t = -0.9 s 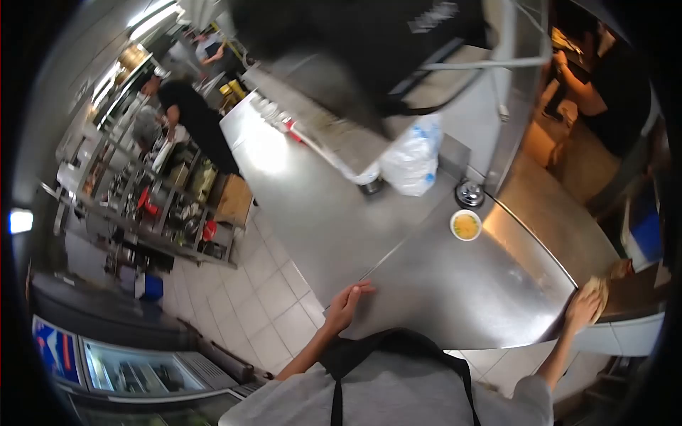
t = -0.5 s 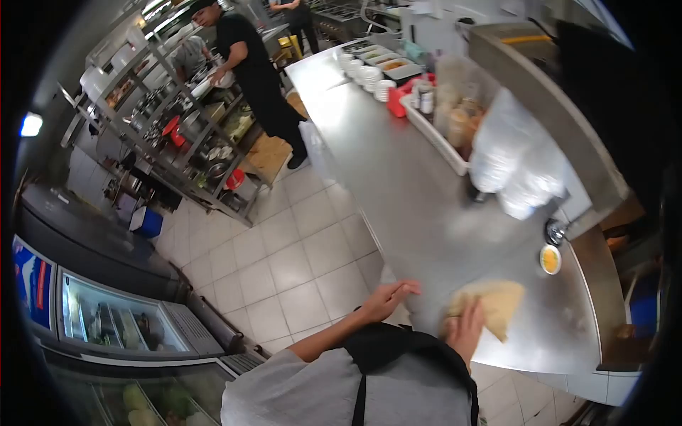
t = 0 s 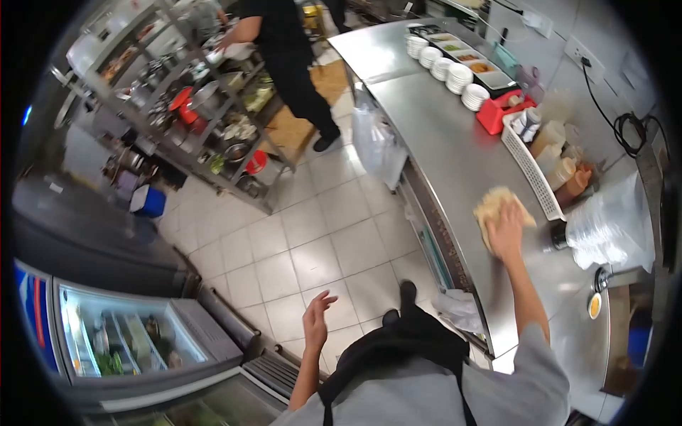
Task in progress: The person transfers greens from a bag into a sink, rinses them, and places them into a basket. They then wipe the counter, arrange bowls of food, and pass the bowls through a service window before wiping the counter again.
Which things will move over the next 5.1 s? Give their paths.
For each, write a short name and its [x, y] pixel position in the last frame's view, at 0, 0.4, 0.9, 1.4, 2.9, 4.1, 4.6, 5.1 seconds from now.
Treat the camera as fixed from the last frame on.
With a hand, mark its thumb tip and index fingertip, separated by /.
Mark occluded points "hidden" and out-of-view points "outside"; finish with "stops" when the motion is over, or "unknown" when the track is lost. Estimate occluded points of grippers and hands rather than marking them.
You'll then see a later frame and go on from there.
yellow cleaning cloth: [501, 215] [424, 113] [380, 70] [366, 24] [438, 105] [455, 198] [542, 367] [557, 411]
left hand: [322, 302]/[332, 294] [318, 237]/[326, 236] [354, 131]/[359, 132] [312, 102]/[315, 103] [441, 77]/[451, 78] [511, 165]/[525, 166] [510, 342]/[514, 341] [558, 415]/[563, 409]
right hand: [489, 219]/[506, 199] [419, 114]/[426, 99] [371, 72]/[386, 61] [354, 27]/[364, 26] [457, 105]/[466, 111] [440, 201]/[450, 175] [537, 361]/[550, 357] [560, 417]/[560, 412]

